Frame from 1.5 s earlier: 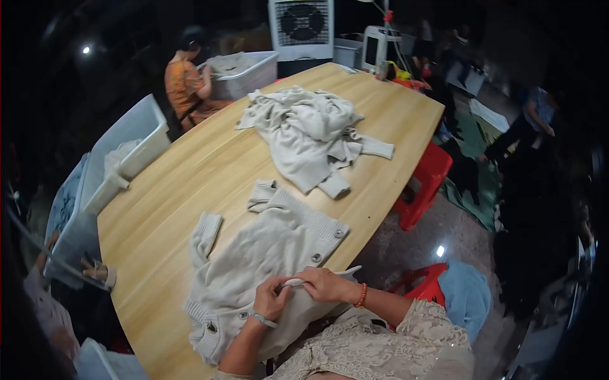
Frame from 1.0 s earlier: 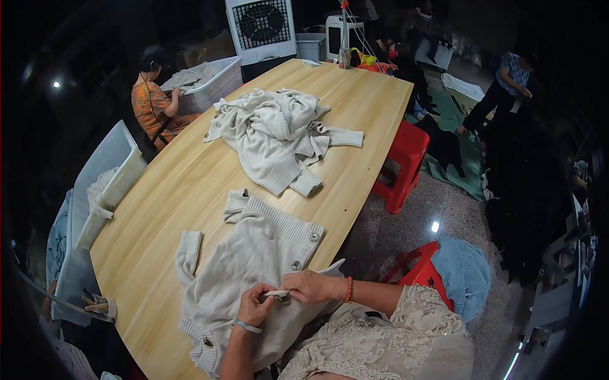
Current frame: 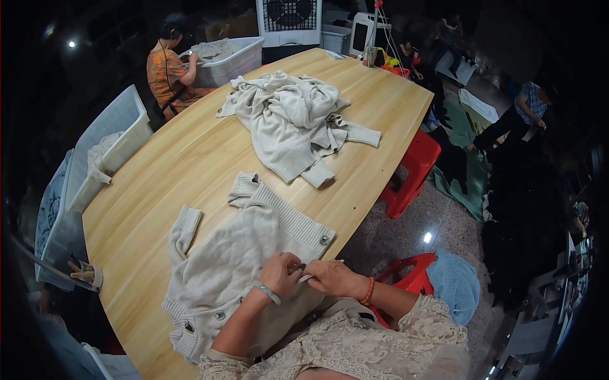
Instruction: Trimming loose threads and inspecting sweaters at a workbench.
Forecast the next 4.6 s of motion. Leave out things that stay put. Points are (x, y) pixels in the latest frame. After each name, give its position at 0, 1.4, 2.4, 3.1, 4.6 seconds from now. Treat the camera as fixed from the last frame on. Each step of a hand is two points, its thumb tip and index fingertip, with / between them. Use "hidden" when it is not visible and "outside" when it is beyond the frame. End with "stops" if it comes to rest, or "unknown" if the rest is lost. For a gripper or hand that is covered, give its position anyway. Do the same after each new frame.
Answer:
cream buttoned cardigan: (243, 261) (234, 271) (236, 269) (228, 269) (234, 277)
left hand: (300, 271)/(297, 264) (281, 271)/(284, 265) (322, 249)/(321, 242) (322, 254)/(323, 247) (118, 271)/(123, 257)
right hand: (310, 281)/(309, 275) (304, 268)/(295, 264) (336, 265)/(333, 260) (327, 258)/(323, 244) (297, 244)/(302, 236)

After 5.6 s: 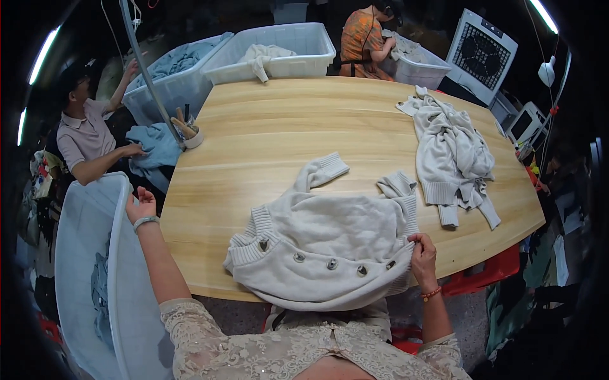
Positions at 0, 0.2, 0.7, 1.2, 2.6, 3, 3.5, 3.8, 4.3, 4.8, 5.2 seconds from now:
cream buttoned cardigan: (325, 242) (327, 241) (328, 240) (339, 239) (334, 242) (371, 235) (378, 216) (392, 237) (396, 262) (323, 11) (323, 51)
left hand: (129, 190)/(136, 188) (133, 191)/(139, 189) (169, 185)/(173, 178) (270, 256)/(270, 234) (262, 239)/(262, 208) (352, 277)/(343, 217) (385, 239)/(383, 211) (415, 272)/(413, 244) (404, 234)/(407, 234) (353, 49)/(343, 37) (372, 183)/(377, 164)
right hand: (419, 241)/(412, 238) (417, 242)/(411, 240) (423, 241)/(416, 238) (426, 232)/(427, 224) (350, 266)/(360, 222) (377, 244)/(391, 221) (409, 262)/(431, 196) (419, 259)/(431, 206) (431, 235)/(426, 219) (444, 186)/(457, 173) (440, 171)/(448, 157)

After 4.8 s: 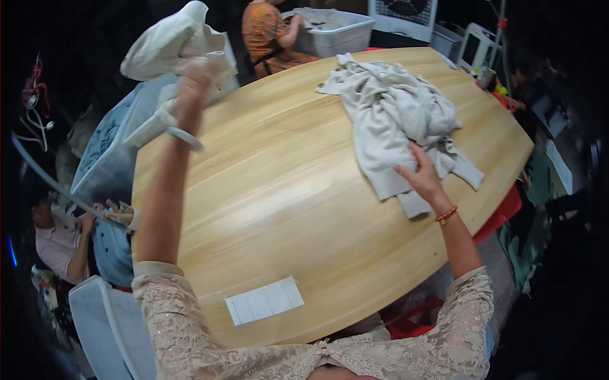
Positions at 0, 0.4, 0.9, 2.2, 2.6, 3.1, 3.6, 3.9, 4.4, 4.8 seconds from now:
cream buttoned cardigan: (171, 43) (192, 85) hidden hidden hidden hidden hidden hidden hidden hidden
cream buttoned cardigan: hidden hidden hidden (400, 96) (353, 134) (367, 116) (353, 174) (339, 195) (355, 187) (349, 191)
pile of cream cardigans: (398, 122) (391, 119) (397, 123) (416, 130) stops
left hand: (209, 71)/(202, 59) (309, 200)/(309, 175) (382, 120)/(377, 96) (420, 165)/(387, 110) (286, 229)/(277, 219) (275, 193)/(265, 177) (230, 261)/(211, 254) (318, 244)/(308, 219) (312, 217)/(296, 208) (333, 243)/(332, 225)
right hand: (397, 168)/(410, 144) (392, 144)/(395, 124) (405, 160)/(401, 155) (418, 124)/(412, 112) (396, 174)/(375, 139) (417, 101)/(404, 80) (408, 167)/(391, 143) (377, 138)/(360, 130) (452, 207)/(437, 195) (379, 190)/(364, 175)

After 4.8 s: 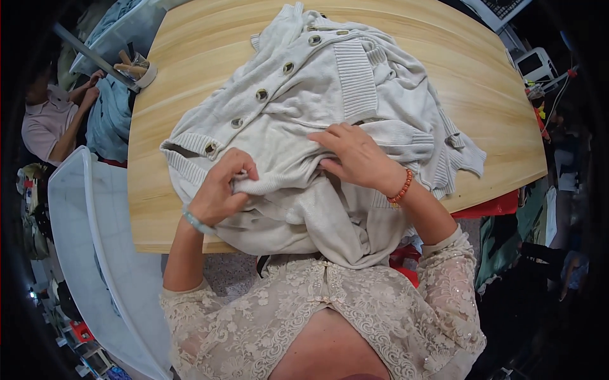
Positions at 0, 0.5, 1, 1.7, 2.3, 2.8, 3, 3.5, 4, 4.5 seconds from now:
cream buttoned cardigan: (290, 147) (301, 138) (285, 166) (297, 154) (302, 154) (294, 141) (293, 137) (290, 128) (281, 153) (274, 159)
pile of cream cardigans: (419, 109) (419, 109) (419, 109) (419, 109) (419, 109) (419, 109) (419, 109) (414, 105) (427, 104) (431, 111)
red-handled long-nozzle lighter: hidden hidden hidden hidden hidden (468, 147) (386, 92) (403, 75) (455, 111) (409, 192)
left hand: (249, 192)/(254, 175) (253, 232)/(262, 205) (197, 231)/(193, 212) (208, 185)/(205, 164) (310, 196)/(322, 174) (298, 158)/(300, 123) (306, 148)/(296, 110) (297, 150)/(286, 113) (293, 151)/(294, 127) (359, 197)/(369, 165)
right hand: (327, 160)/(317, 136) (328, 205)/(314, 175) (414, 176)/(396, 157) (379, 226)/(374, 223) (329, 249)/(330, 244) (446, 175)/(450, 158) (391, 127)/(398, 112) (396, 107)/(407, 88) (456, 133)/(464, 133) (415, 208)/(422, 198)

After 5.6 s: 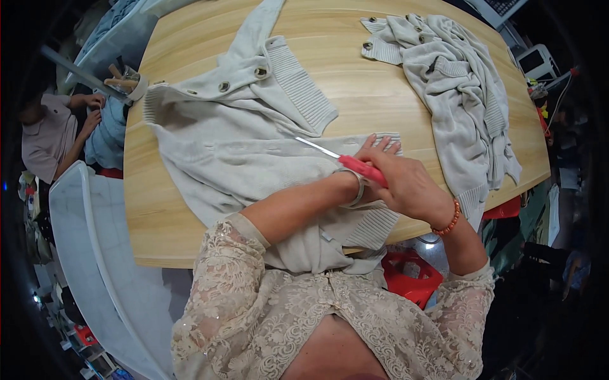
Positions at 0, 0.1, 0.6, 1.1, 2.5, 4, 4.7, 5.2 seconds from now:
cream buttoned cardigan: (257, 157) (263, 165) (264, 155) (249, 153) (264, 152) (288, 168) (283, 167) (279, 167)
red-handled long-nozzle lighter: (352, 163) (381, 164) (328, 171) (366, 159) (299, 25) (330, 202) (290, 191) (322, 193)
left hand: (393, 191)/(402, 158) (371, 194)/(378, 163) (276, 173)/(266, 144) (289, 172)/(271, 142) (166, 105)/(166, 101) (220, 168)/(216, 154) (216, 169)/(216, 160) (253, 173)/(250, 158)
right hand: (374, 186)/(365, 163) (399, 184)/(393, 163) (350, 192)/(348, 171) (376, 177)/(363, 158) (319, 44)/(318, 36) (362, 213)/(348, 191) (320, 202)/(314, 188) (346, 207)/(340, 191)

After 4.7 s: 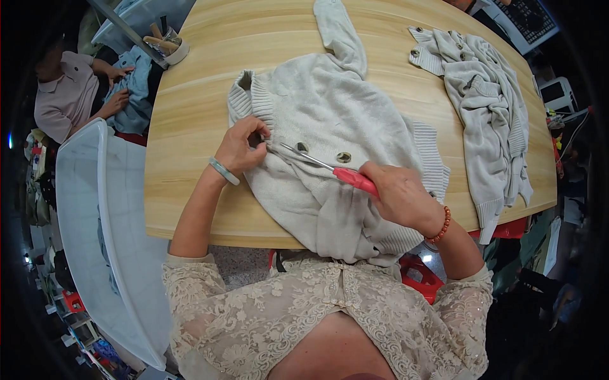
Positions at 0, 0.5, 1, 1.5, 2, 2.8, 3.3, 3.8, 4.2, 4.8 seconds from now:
cream buttoned cardigan: (328, 152) (330, 150) (325, 153) (332, 154) (337, 153) (338, 157) (334, 156) (343, 157) (342, 151) (342, 151)
red-handled long-nozzle lighter: (344, 175) (375, 180) (365, 199) (407, 212) (422, 219) (437, 236) (431, 245) (446, 244) (494, 207) (534, 124)
left hand: (262, 143)/(263, 134) (305, 153)/(306, 137) (293, 159)/(300, 146) (337, 167)/(334, 154) (368, 179)/(373, 162) (393, 190)/(399, 179) (387, 190)/(394, 178) (416, 198)/(422, 185) (463, 206)/(467, 192) (572, 208)/(563, 272)
right hand: (372, 189)/(368, 175) (395, 196)/(392, 180) (384, 219)/(384, 203) (418, 231)/(420, 218) (430, 237)/(432, 223) (442, 253)/(447, 240) (437, 260)/(441, 253) (448, 261)/(452, 256) (488, 211)/(486, 219) (526, 134)/(528, 138)

